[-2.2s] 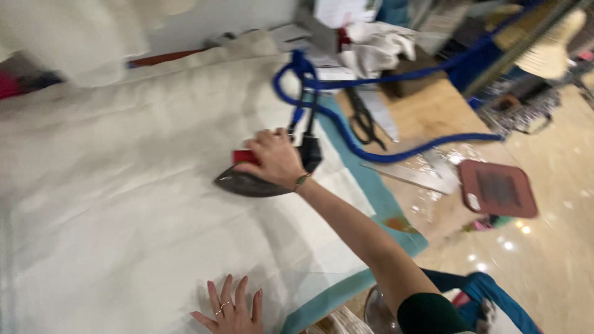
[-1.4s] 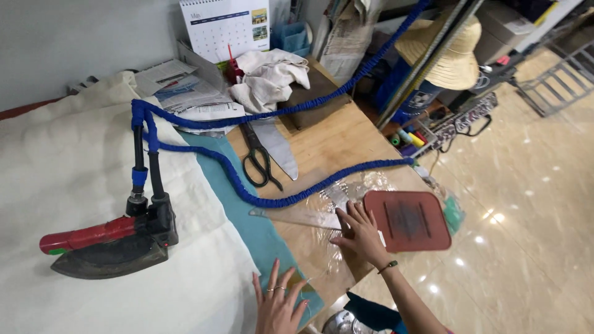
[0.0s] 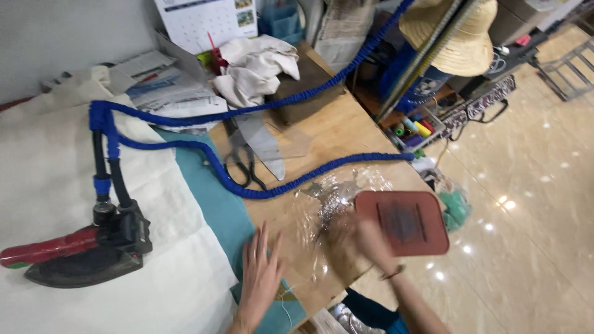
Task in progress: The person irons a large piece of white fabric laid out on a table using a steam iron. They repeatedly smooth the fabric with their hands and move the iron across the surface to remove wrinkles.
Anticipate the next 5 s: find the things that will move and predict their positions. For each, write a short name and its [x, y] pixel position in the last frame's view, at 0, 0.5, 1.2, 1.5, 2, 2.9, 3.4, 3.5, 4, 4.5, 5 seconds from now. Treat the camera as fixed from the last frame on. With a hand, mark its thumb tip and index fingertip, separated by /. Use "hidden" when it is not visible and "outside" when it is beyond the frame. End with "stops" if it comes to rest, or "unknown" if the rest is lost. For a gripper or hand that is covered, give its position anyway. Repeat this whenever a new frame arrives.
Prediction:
steam iron with red handle: [85, 252] [85, 252] [85, 252] [85, 252] [148, 240] [111, 274] [104, 273] [123, 293] [208, 317] [330, 242] [367, 238]
reddish-brown iron rest pad: [402, 223] [397, 228] [339, 233] [348, 241] [349, 247] stops
left hand: [286, 261]/[279, 231] [290, 194]/[286, 170] [288, 184]/[287, 170] [286, 268]/[276, 242] outside/[192, 330] outside outside outside outside outside outside
right hand: [345, 223]/[354, 201] [444, 243]/[435, 236] [389, 262]/[383, 257] [386, 261]/[390, 256] [137, 246]/[133, 212] [65, 287]/[91, 256] [54, 293]/[92, 259] [82, 323]/[112, 281] outside/[192, 324] [323, 246]/[310, 229] [339, 254]/[334, 211]

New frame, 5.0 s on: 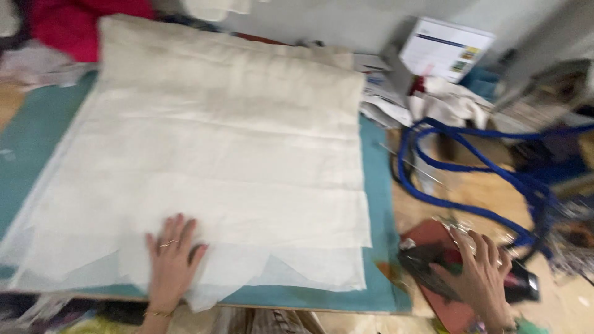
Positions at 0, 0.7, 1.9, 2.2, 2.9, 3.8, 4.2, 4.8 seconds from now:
steam iron with red handle: [461, 267] [453, 269] [453, 269] [453, 269] [453, 269] [455, 272] [469, 270] [280, 271]
large white fabric: [213, 162] [232, 178] [182, 233] [208, 228] [192, 196] [209, 183] stops
left hand: [208, 250]/[194, 221] [75, 230]/[28, 225] outside/[6, 318] outside [95, 323]/[72, 307] [195, 261]/[178, 233] [239, 257]/[227, 229] [202, 251]/[192, 223]
right hand: [427, 266]/[447, 228] [357, 223]/[373, 218] [392, 321]/[392, 305] [374, 327]/[378, 320] [335, 295]/[352, 281] [466, 285]/[488, 257] [504, 264]/[509, 241] [288, 268]/[286, 245]

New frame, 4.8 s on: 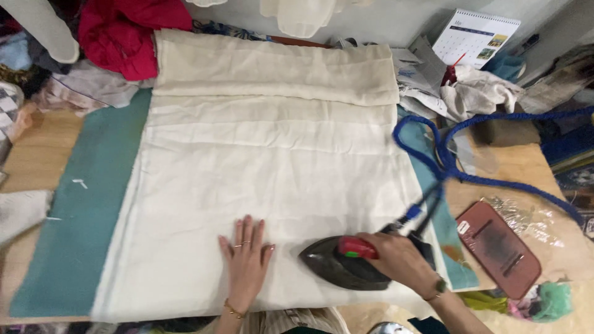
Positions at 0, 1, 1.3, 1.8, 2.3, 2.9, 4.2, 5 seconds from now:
steam iron with red handle: [364, 260] [281, 170] [281, 162] [268, 216] [269, 177] [266, 175] [261, 169] [228, 216]
large white fabric: [269, 181] [269, 181] [269, 181] [277, 173] stops
left hand: [274, 246]/[261, 220] [174, 183]/[156, 162] [158, 188]/[125, 175] [139, 192]/[127, 190] [151, 186]/[143, 181] [178, 187]/[167, 181] [143, 141]/[147, 141] [142, 138]/[142, 141]
right hand: [367, 256]/[361, 235] [262, 159]/[286, 155] [260, 149]/[285, 146] [253, 213]/[277, 204] [252, 167]/[277, 167] [251, 162]/[277, 164] [245, 160]/[270, 157] [217, 227]/[242, 210]

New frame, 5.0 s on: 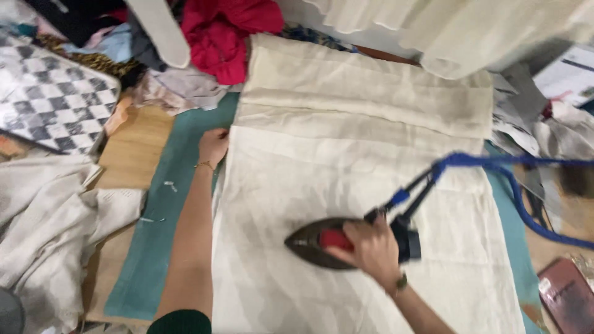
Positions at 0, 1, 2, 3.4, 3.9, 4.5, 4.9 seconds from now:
steam iron with red handle: [348, 243] [272, 183] [270, 216] [264, 189] [275, 271] [269, 184] [278, 255]
left hand: [232, 133]/[229, 135] [226, 133]/[225, 134] [231, 181]/[223, 182] [230, 289]/[209, 266] [215, 298]/[204, 282] [213, 291]/[202, 277] [211, 288]/[194, 275]
right hand: [327, 248]/[350, 233] [240, 169]/[268, 167] [243, 215]/[267, 200] [232, 175]/[260, 170] [243, 276]/[273, 260] [237, 171]/[266, 168] [245, 256]/[276, 237]

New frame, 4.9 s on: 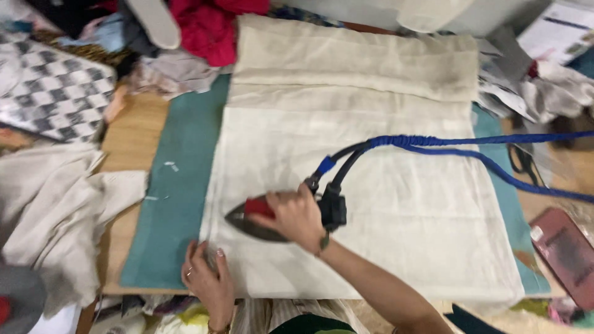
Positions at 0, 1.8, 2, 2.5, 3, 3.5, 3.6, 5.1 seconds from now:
steam iron with red handle: [283, 216] [354, 177] [340, 166] [349, 169] [353, 173] [350, 147] [350, 147] [351, 199]
right hand: [253, 218]/[279, 201] [327, 163]/[349, 153] [316, 154]/[339, 149] [324, 156]/[347, 150] [328, 164]/[351, 150] [326, 130]/[351, 132] [325, 131]/[350, 133] [322, 193]/[344, 183]

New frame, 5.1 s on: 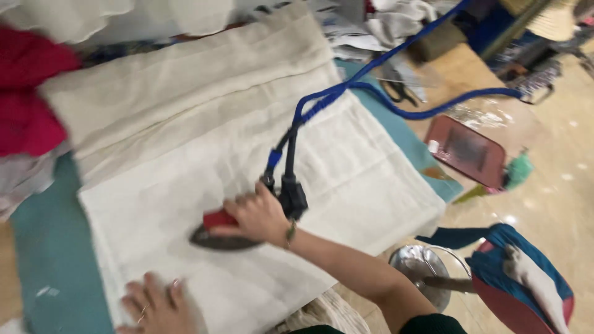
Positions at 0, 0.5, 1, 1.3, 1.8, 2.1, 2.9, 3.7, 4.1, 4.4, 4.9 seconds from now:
steam iron with red handle: [249, 221] [312, 223] [289, 160] [302, 185] [294, 156] [304, 170] [348, 156] [352, 179] [320, 133] [309, 125] [320, 169]
left hand: [177, 284]/[150, 278] [238, 251]/[216, 233] unknown
right hand: [214, 235]/[236, 208] [284, 232]/[312, 216] [259, 157]/[281, 147] [272, 190]/[291, 172] [267, 158]/[289, 144] [278, 175]/[295, 159] [328, 164]/[346, 148] [333, 188]/[343, 166] [292, 131]/[311, 118] [282, 121]/[304, 111] [295, 175]/[311, 156]

